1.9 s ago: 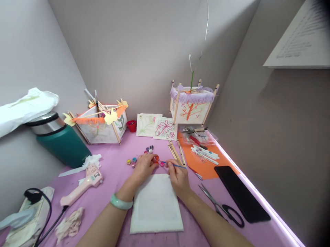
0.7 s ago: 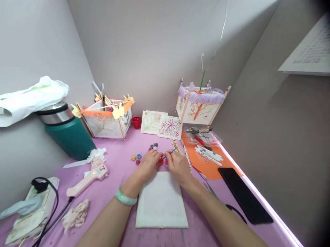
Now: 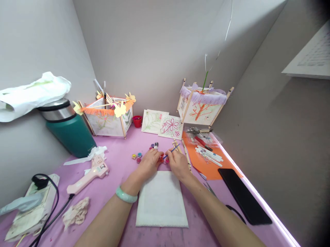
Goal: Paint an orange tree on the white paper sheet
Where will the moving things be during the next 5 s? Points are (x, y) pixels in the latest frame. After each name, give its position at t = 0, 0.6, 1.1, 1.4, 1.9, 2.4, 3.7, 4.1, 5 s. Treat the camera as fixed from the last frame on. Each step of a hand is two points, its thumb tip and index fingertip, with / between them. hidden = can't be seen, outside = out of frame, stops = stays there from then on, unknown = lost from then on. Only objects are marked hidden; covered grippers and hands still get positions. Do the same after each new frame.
thin blue paintbrush: (171, 152) (172, 152) (193, 162) (188, 177) (176, 185) (180, 182) (173, 187) (173, 187) (172, 185)
left hand: (161, 160)/(165, 156) (161, 159)/(164, 154) (157, 158)/(163, 155) (150, 175)/(155, 174) (148, 173)/(151, 171) (149, 173)/(152, 172) (145, 172)/(150, 172) stops
right hand: (169, 151)/(166, 155) (170, 151)/(167, 155) (192, 159)/(189, 162) (186, 175)/(182, 180) (174, 179)/(173, 187) (176, 180)/(175, 189) (169, 184)/(169, 194) (170, 183)/(170, 192) (168, 183)/(168, 191)

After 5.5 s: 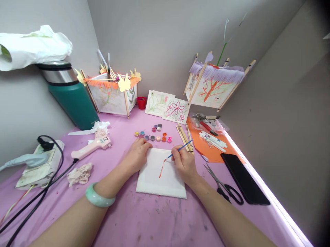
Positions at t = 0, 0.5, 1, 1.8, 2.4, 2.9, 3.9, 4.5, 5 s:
thin blue paintbrush: (178, 150) (178, 150) (172, 161) (179, 151) (171, 162) (185, 132) (180, 152) (175, 157) (178, 151)
right hand: (174, 150)/(172, 155) (173, 151)/(171, 153) (169, 160)/(169, 168) (173, 150)/(171, 152) (167, 162)/(167, 171) (180, 131)/(178, 135) (176, 146)/(176, 156) (169, 155)/(170, 164) (173, 150)/(171, 156)

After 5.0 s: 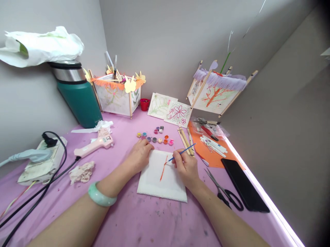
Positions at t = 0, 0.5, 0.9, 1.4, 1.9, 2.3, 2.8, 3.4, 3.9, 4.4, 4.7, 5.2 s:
thin blue paintbrush: (180, 154) (180, 153) (175, 161) (180, 154) (178, 158) (178, 157) (187, 143) (176, 132) (185, 153) (182, 152) (181, 154) (176, 159)
right hand: (175, 153)/(173, 158) (175, 153)/(173, 156) (170, 158)/(170, 167) (175, 153)/(173, 156) (172, 157)/(172, 165) (173, 156)/(172, 163) (181, 143)/(177, 146) (173, 131)/(172, 136) (180, 153)/(178, 159) (177, 152)/(175, 155) (176, 153)/(174, 158) (172, 159)/(171, 167)

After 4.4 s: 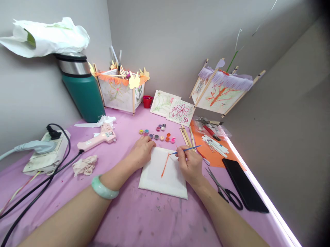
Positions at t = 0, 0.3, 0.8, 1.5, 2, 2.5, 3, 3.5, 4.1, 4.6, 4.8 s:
thin blue paintbrush: (185, 150) (183, 151) (179, 157) (175, 160) (182, 154) (176, 160) (175, 160) (175, 160) (179, 156) (193, 142) (189, 134)
right hand: (180, 150)/(177, 153) (178, 151)/(176, 155) (174, 156)/(173, 164) (171, 159)/(171, 169) (176, 153)/(174, 157) (171, 159)/(171, 168) (170, 159)/(170, 168) (170, 158)/(170, 167) (171, 157)/(171, 166) (187, 141)/(184, 146) (184, 132)/(181, 135)

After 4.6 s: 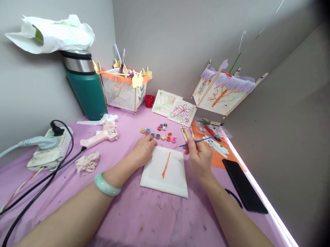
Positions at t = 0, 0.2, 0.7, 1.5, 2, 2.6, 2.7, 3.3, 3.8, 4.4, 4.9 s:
thin blue paintbrush: (195, 142) (191, 133) (186, 130) (178, 157) (178, 159) (178, 157) (179, 156) (177, 158) (177, 160) (177, 159) (188, 152)
right hand: (189, 140)/(185, 145) (186, 132)/(183, 135) (180, 129)/(178, 133) (173, 156)/(173, 166) (172, 157)/(173, 167) (172, 157)/(172, 166) (173, 156)/(173, 165) (172, 156)/(173, 167) (172, 160)/(172, 170) (172, 158)/(172, 168) (182, 151)/(179, 157)

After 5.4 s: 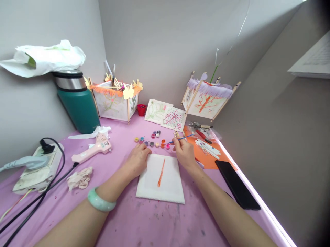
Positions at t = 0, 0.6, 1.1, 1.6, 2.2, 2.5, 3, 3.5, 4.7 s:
thin blue paintbrush: (179, 139) (173, 137) (191, 148) (186, 157) (183, 157) (182, 157) (187, 156) (183, 157) (183, 157)
right hand: (175, 138)/(172, 142) (170, 137)/(167, 140) (188, 145)/(184, 149) (182, 155)/(178, 161) (180, 156)/(176, 162) (180, 156)/(177, 161) (184, 155)/(180, 160) (179, 156)/(176, 161) (180, 156)/(178, 162)

